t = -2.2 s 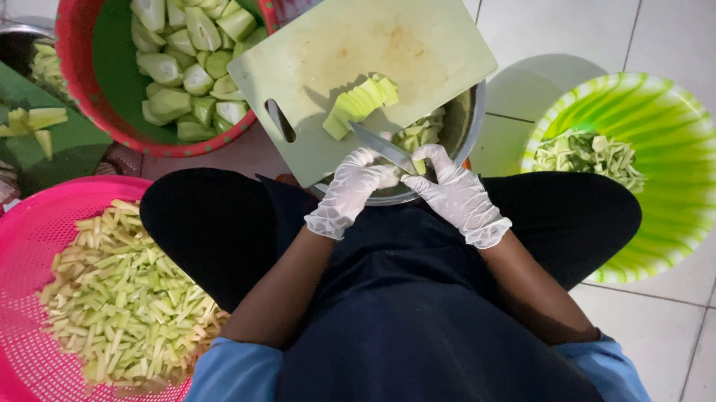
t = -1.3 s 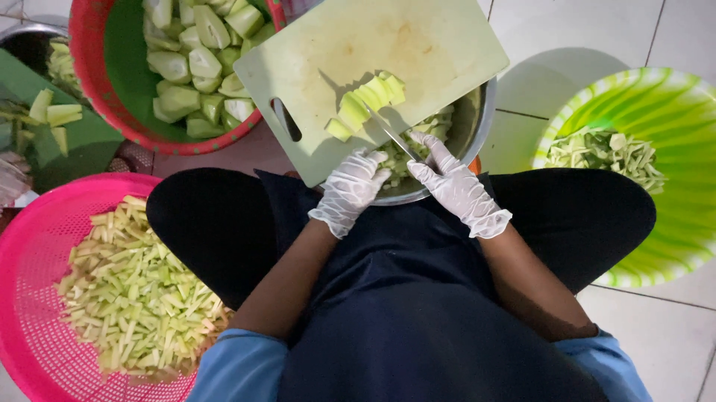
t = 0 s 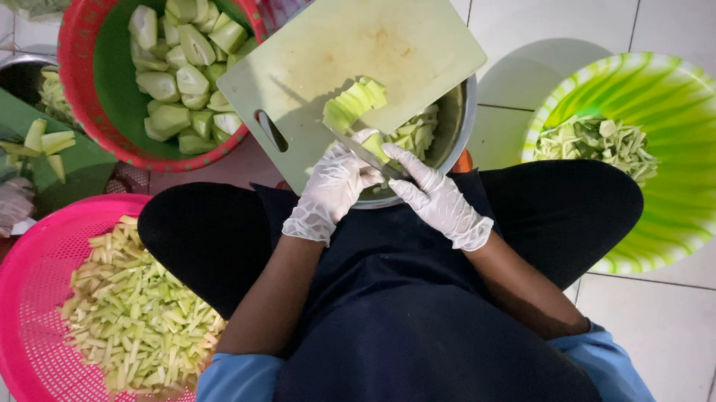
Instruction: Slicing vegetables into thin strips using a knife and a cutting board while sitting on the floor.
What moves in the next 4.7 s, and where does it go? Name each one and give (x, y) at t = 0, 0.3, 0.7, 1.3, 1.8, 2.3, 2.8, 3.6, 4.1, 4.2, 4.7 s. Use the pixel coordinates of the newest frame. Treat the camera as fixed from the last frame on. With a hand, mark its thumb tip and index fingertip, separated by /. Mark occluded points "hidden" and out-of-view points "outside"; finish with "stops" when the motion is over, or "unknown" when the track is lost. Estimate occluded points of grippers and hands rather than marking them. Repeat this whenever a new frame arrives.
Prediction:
chayote slice: hidden hidden hidden (335, 117) (336, 138) (383, 161) (377, 155) hidden hidden hidden hidden
chayote slice: hidden hidden hidden hidden hidden hidden hidden hidden (331, 120) (334, 128) (367, 144)
left hand: (371, 155)/(372, 135) (371, 155)/(379, 137) (381, 155)/(389, 138) (356, 125)/(320, 104) (341, 150)/(335, 119) (372, 164)/(378, 148) (365, 154)/(373, 140) (356, 131)/(338, 117) (332, 128)/(326, 105) (330, 135)/(324, 111) (368, 155)/(362, 132)
right hand: (393, 184)/(387, 147) (397, 183)/(391, 145) (396, 185)/(389, 150) (404, 174)/(402, 140) (389, 183)/(386, 145) (395, 182)/(391, 142) (396, 191)/(390, 152) (394, 173)/(405, 158) (392, 171)/(396, 130) (387, 173)/(388, 135) (392, 189)/(386, 151)

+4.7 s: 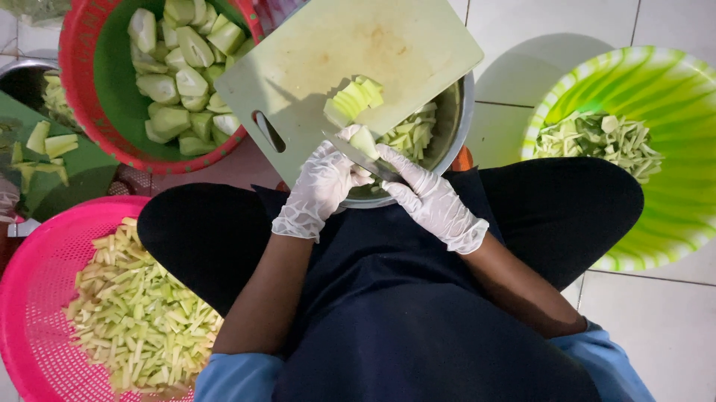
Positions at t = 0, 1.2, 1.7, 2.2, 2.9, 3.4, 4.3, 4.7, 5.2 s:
kitchen knife: (373, 166) (390, 153) (390, 152) (382, 158) (381, 158) (386, 151) (382, 155) (384, 160) (385, 152)
chayote slice: hidden hidden (329, 124) (372, 139) (385, 152) hidden hidden hidden hidden
chayote slice: hidden hidden hidden (344, 109) (344, 109) (341, 103) (378, 136) (376, 139) (394, 155)
left hand: (364, 153)/(359, 131) (351, 126)/(332, 109) (328, 130)/(321, 106) (373, 153)/(372, 129) (381, 158)/(372, 139) (364, 105)/(329, 86) (378, 149)/(381, 128) (371, 144)/(370, 127) (387, 156)/(390, 144)
right hand: (387, 187)/(381, 149) (399, 169)/(392, 133) (399, 169)/(393, 134) (395, 180)/(390, 141) (397, 168)/(396, 127) (395, 174)/(400, 132) (397, 179)/(394, 140) (397, 185)/(397, 140) (398, 173)/(391, 131)

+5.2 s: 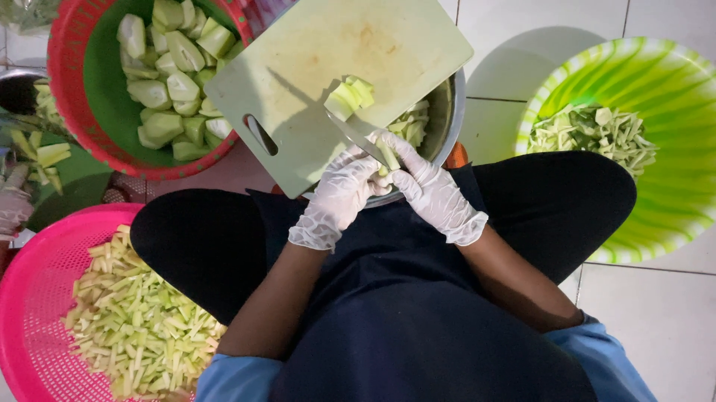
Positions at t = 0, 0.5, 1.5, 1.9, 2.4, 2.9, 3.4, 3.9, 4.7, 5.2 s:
kitchen knife: (376, 153) (388, 148) (373, 159) (379, 156) (374, 150) (395, 139) (380, 150) (384, 149) (379, 149) (393, 139)
chayote slice: (338, 106) (338, 107) (362, 137) (366, 139) (386, 158) hidden hidden hidden hidden hidden
chayote slice: hidden hidden hidden hidden (342, 101) (345, 97) (356, 116) (386, 155) (388, 154) hidden
left hand: (380, 157)/(383, 144) (351, 108)/(324, 88) (364, 148)/(365, 123) (368, 149)/(365, 129) (377, 163)/(383, 149) (355, 104)/(338, 83) (356, 139)/(354, 106) (378, 159)/(381, 136) (378, 156)/(379, 149) (346, 112)/(339, 90)
right hand: (389, 174)/(381, 132) (392, 159)/(394, 121) (381, 179)/(376, 142) (387, 173)/(385, 129) (386, 172)/(380, 134) (404, 159)/(400, 125) (382, 162)/(378, 131) (393, 163)/(386, 127) (389, 167)/(383, 129) (398, 160)/(395, 126)

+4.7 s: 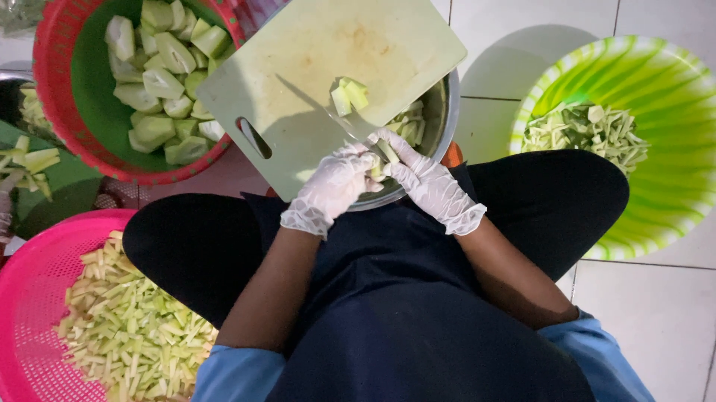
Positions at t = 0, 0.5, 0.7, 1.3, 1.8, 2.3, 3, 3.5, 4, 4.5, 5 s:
kitchen knife: (375, 150) (389, 140) (378, 153) (383, 147) (381, 151) (396, 137) (388, 151) (388, 152) (383, 148) (399, 139) (385, 148)
chayote slice: (341, 102) (337, 105) (352, 119) (381, 149) (388, 157) hidden hidden hidden hidden hidden hidden
chayote slice: hidden hidden (357, 96) (357, 96) (357, 96) (349, 95) (378, 133) (380, 136) (389, 157) hidden hidden
chayote slice: hidden hidden hidden hidden hidden (360, 88) (360, 88) (360, 88) (360, 88) (363, 84) (382, 133)
left hand: (374, 157)/(375, 150) (341, 113)/(334, 91) (347, 131)/(343, 106) (366, 149)/(373, 130) (377, 162)/(381, 149) (353, 103)/(345, 82) (373, 137)/(376, 113) (370, 131)/(376, 115) (385, 168)/(382, 160) (359, 96)/(363, 80) (379, 138)/(384, 128)
right hand: (385, 168)/(379, 130) (394, 161)/(391, 127) (383, 168)/(379, 130) (389, 166)/(386, 127) (392, 168)/(385, 131) (400, 161)/(396, 127) (392, 169)/(386, 131) (395, 172)/(389, 133) (394, 168)/(388, 134) (413, 163)/(410, 130) (390, 170)/(383, 135)

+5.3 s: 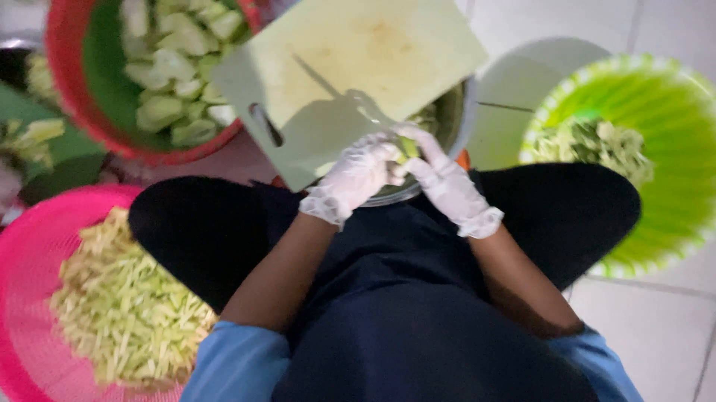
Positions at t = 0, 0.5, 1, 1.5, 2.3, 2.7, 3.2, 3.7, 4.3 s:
kitchen knife: (393, 133) (417, 142) (440, 181) (438, 195) (424, 171) (414, 156) (398, 142) stops
peeled chayote chunk: hidden hidden hidden (182, 62) (357, 105) (349, 125) (351, 117) stops
left hand: (395, 148)/(400, 141) (330, 128)/(327, 112) (217, 110)/(204, 100) (188, 61)/(177, 54) (385, 124)/(349, 81) (355, 147)/(331, 100) (360, 139)/(339, 104) (361, 135)/(351, 108) (362, 136)/(352, 111)
right hand: (405, 157)/(398, 125) (419, 160)/(413, 133) (448, 182)/(440, 208) (437, 194)/(422, 191) (425, 169)/(424, 154) (414, 174)/(412, 145) (412, 174)/(402, 137) stops

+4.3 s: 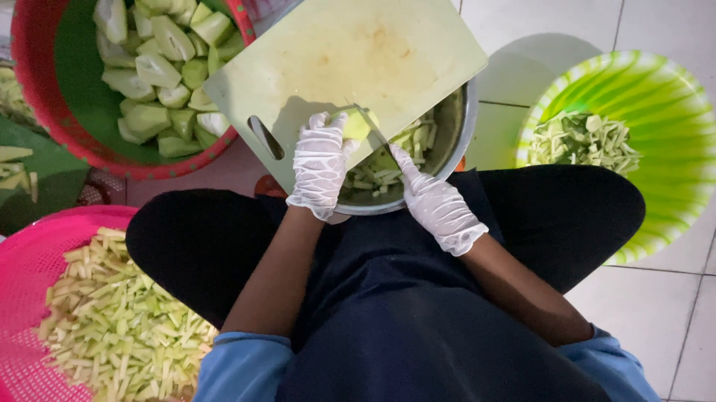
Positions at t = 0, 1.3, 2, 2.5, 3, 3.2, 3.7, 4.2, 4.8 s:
kitchen knife: (389, 148) (417, 156) (424, 144) (423, 138) (402, 154) (399, 152) (415, 137) (408, 136) (404, 137)
chayote slice: hidden hidden (372, 105) (375, 121) (380, 131) (391, 146) hidden hidden hidden
chayote slice: hidden hidden hidden hidden hidden hidden (363, 97) (368, 116) (402, 144)
left hand: (353, 145)/(343, 119) (364, 87)/(346, 66) (378, 106)/(371, 91) (376, 123)/(366, 101) (367, 122)/(376, 110) (373, 135)/(385, 123) (375, 99)/(357, 80) (384, 87)/(372, 88) (394, 152)/(401, 147)
right hand: (407, 187)/(396, 150) (426, 166)/(406, 135) (422, 165)/(424, 116) (427, 150)/(422, 124) (406, 172)/(401, 132) (408, 171)/(403, 127) (426, 160)/(415, 135) (414, 156)/(414, 120) (407, 162)/(403, 125)

